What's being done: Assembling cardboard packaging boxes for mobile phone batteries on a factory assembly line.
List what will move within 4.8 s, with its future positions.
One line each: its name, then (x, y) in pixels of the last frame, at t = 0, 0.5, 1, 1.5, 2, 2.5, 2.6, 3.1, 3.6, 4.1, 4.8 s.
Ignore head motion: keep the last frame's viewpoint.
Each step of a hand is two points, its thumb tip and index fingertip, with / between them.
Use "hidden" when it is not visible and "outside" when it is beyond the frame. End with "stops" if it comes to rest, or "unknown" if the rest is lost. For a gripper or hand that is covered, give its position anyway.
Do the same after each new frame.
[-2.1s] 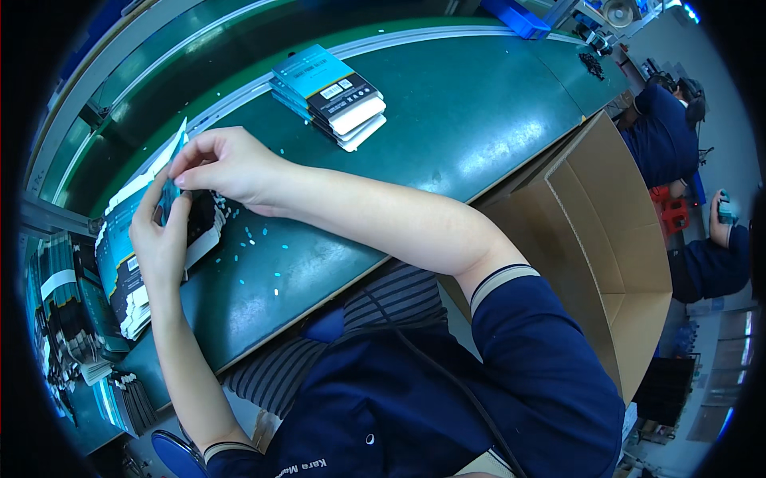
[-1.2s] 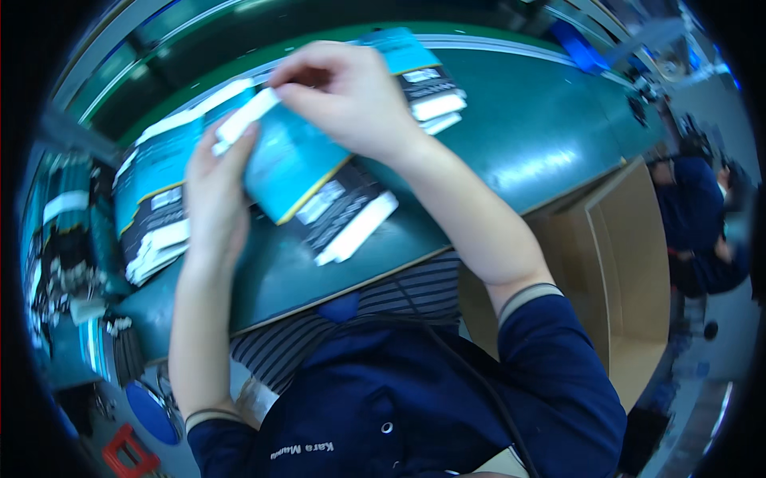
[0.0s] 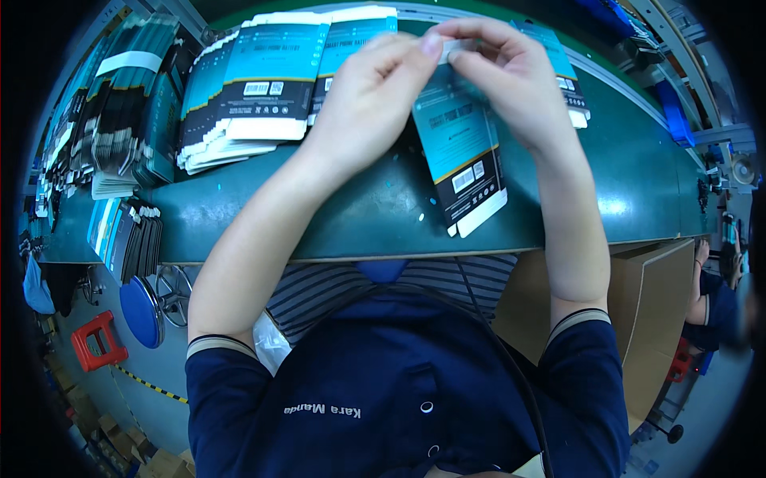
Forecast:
teal and black battery box: (460, 143) (468, 154) (450, 163) (432, 169) (414, 138) (412, 122) (414, 125) (412, 119) (420, 117) (361, 64) (398, 67)
left hand: (427, 43)/(439, 53) (435, 67)/(455, 69) (442, 87)/(445, 76) (374, 59)/(384, 49) (331, 62)/(344, 37) (343, 35)/(416, 49) (350, 11)/(450, 58) (361, 19)/(452, 66) (362, 22)/(443, 70) (284, 9)/(325, 14) (326, 10)/outside
right hand: (455, 52)/(445, 28) (474, 59)/(469, 30) (455, 81)/(440, 47) (420, 66)/(404, 26) (423, 47)/(423, 10) (441, 28)/(437, 5) (440, 27)/(433, 10) (433, 29)/(429, 18) (447, 14)/(440, 14) (395, 48)/(386, 102) (405, 32)/outside

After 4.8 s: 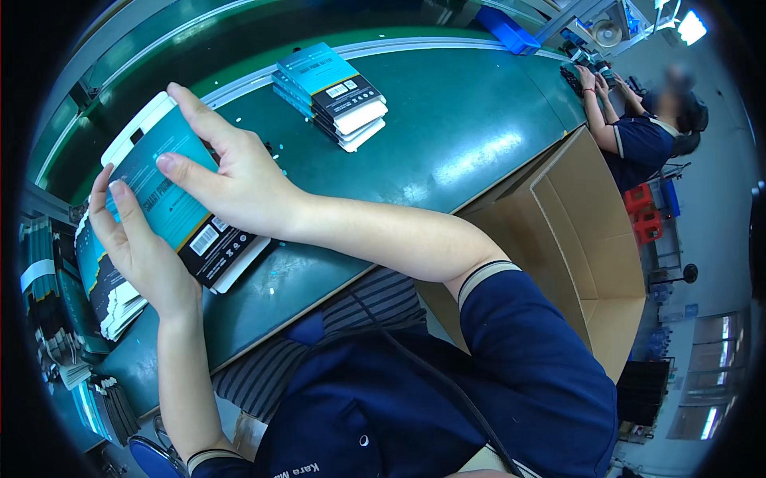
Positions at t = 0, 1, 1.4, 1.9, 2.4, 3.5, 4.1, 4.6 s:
teal and black battery box: (177, 197) (211, 224) (216, 226) (214, 232) (231, 105) (329, 78) stops
teal and black battery box: (161, 188) (161, 188) (161, 188) (161, 188) (161, 188) (185, 180) (151, 192) (176, 191)
left hand: (114, 187)/(113, 169) (139, 183)/(150, 170) (140, 185)/(142, 173) (137, 178)/(137, 186) (144, 154)/(137, 150) (212, 173)/(171, 143) (151, 175)/(123, 134) (136, 183)/(145, 163)
right hand: (161, 172)/(174, 88) (177, 142)/(179, 149) (190, 142)/(202, 129) (160, 158)/(186, 148) (245, 77)/(255, 54) (250, 148)/(246, 141) (230, 130)/(219, 129) (209, 124)/(207, 115)

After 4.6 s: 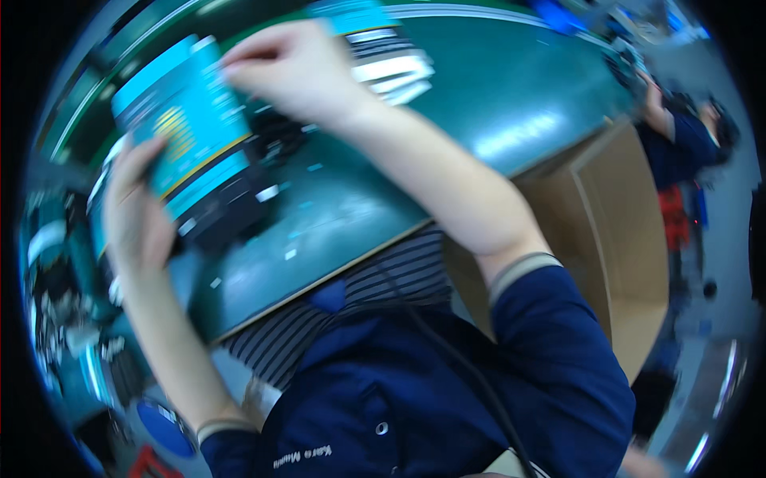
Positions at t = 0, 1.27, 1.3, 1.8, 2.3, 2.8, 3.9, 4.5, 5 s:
teal and black battery box: (194, 143) (237, 178) (238, 178) (237, 181) (244, 170) (264, 195) (176, 140) (191, 150) (217, 166)
small black plastic clip: hidden (237, 78) (238, 78) hidden hidden hidden (135, 67) (160, 82) (181, 94)
left hand: (152, 138)/(162, 117) (242, 123)/(232, 90) (242, 123)/(233, 89) (240, 127)/(229, 89) (172, 130)/(196, 100) (202, 143)/(195, 114) (125, 123)/(194, 90) (140, 117)/(180, 105) (149, 125)/(159, 119)
right hand: (234, 74)/(233, 66) (241, 76)/(241, 36) (241, 78)/(243, 36) (231, 89)/(232, 57) (215, 90)/(204, 74) (206, 130)/(194, 120) (224, 61)/(232, 76) (193, 126)/(209, 140) (195, 100)/(205, 68)

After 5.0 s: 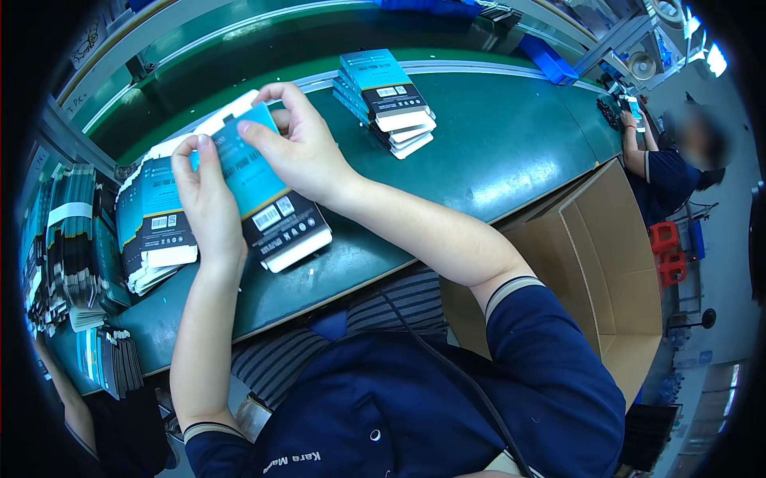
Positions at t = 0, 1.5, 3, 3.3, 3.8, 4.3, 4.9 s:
teal and black battery box: (260, 185) (385, 67) (395, 96) stops
teal and black battery box: (209, 167) (209, 167) (196, 188) (290, 194) (306, 195) (301, 193) (315, 192)
left hand: (200, 139)/(205, 136) (197, 136)/(175, 129) (140, 135)/(155, 122) (238, 135)/(248, 122) (270, 148)/(278, 125) (266, 146)/(276, 123) (222, 116)/(269, 113)
right hand: (244, 127)/(253, 102) (388, 36)/(384, 30) (277, 107)/(275, 103) (270, 119)/(265, 105) (274, 124)/(273, 114) (269, 125)/(278, 116) (267, 116)/(249, 98)

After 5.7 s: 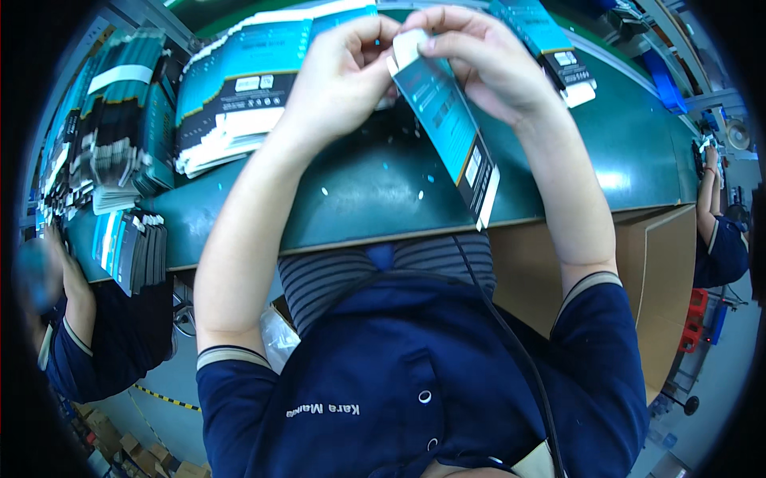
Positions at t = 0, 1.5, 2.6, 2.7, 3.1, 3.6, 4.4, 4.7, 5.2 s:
teal and black battery box: (446, 129) (442, 105) (409, 24) (422, 32) (449, 68) (458, 82) (557, 8) (535, 23) (554, 31)
teal and black battery box: (337, 18) (337, 18) (337, 18) (337, 18) (337, 18) (337, 18) (337, 18) (337, 18) (366, 48)
left hand: (419, 52)/(417, 45) (444, 32)/(448, 38) outside outside outside (392, 0)/outside outside/(327, 3) (371, 56)/(325, 31) (372, 56)/(334, 6)
right hand: (425, 38)/(405, 30) (494, 19)/outside outside outside outside/(442, 6) outside/(442, 4) outside outside (420, 60)/(421, 55)

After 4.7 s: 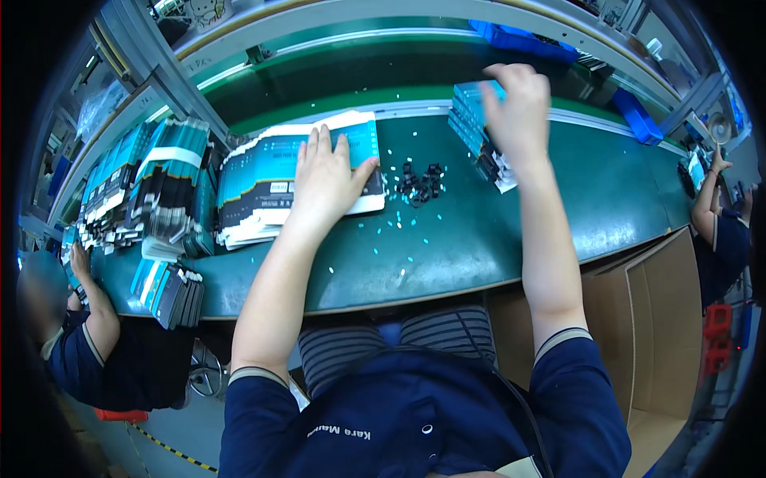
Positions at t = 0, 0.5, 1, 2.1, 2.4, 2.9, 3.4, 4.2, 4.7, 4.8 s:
teal and black battery box: (359, 161) (362, 161) (378, 152) (423, 200) (423, 197) (414, 211) (418, 216) (390, 204) (420, 263) (420, 263)
small black plastic clip: hidden hidden (430, 106) hidden hidden hidden (409, 149) (386, 150) (397, 217) (397, 217)
left hand: (373, 161)/(338, 139) (373, 162)/(343, 120) (365, 121)/(377, 122) (412, 174)/(411, 135) (412, 172)/(412, 133) (395, 147)/(403, 144) (403, 158)/(402, 151) (374, 138)/(374, 135) (279, 106)/(344, 81) (274, 109)/(345, 72)
right hand: (485, 93)/(490, 81) (410, 163)/(411, 157) (440, 114)/(436, 97) (415, 140)/(420, 130) (416, 135)/(419, 117) (412, 142)/(398, 127) (409, 137)/(394, 137) (475, 76)/(394, 96) (406, 140)/(393, 128) (446, 112)/(398, 112)

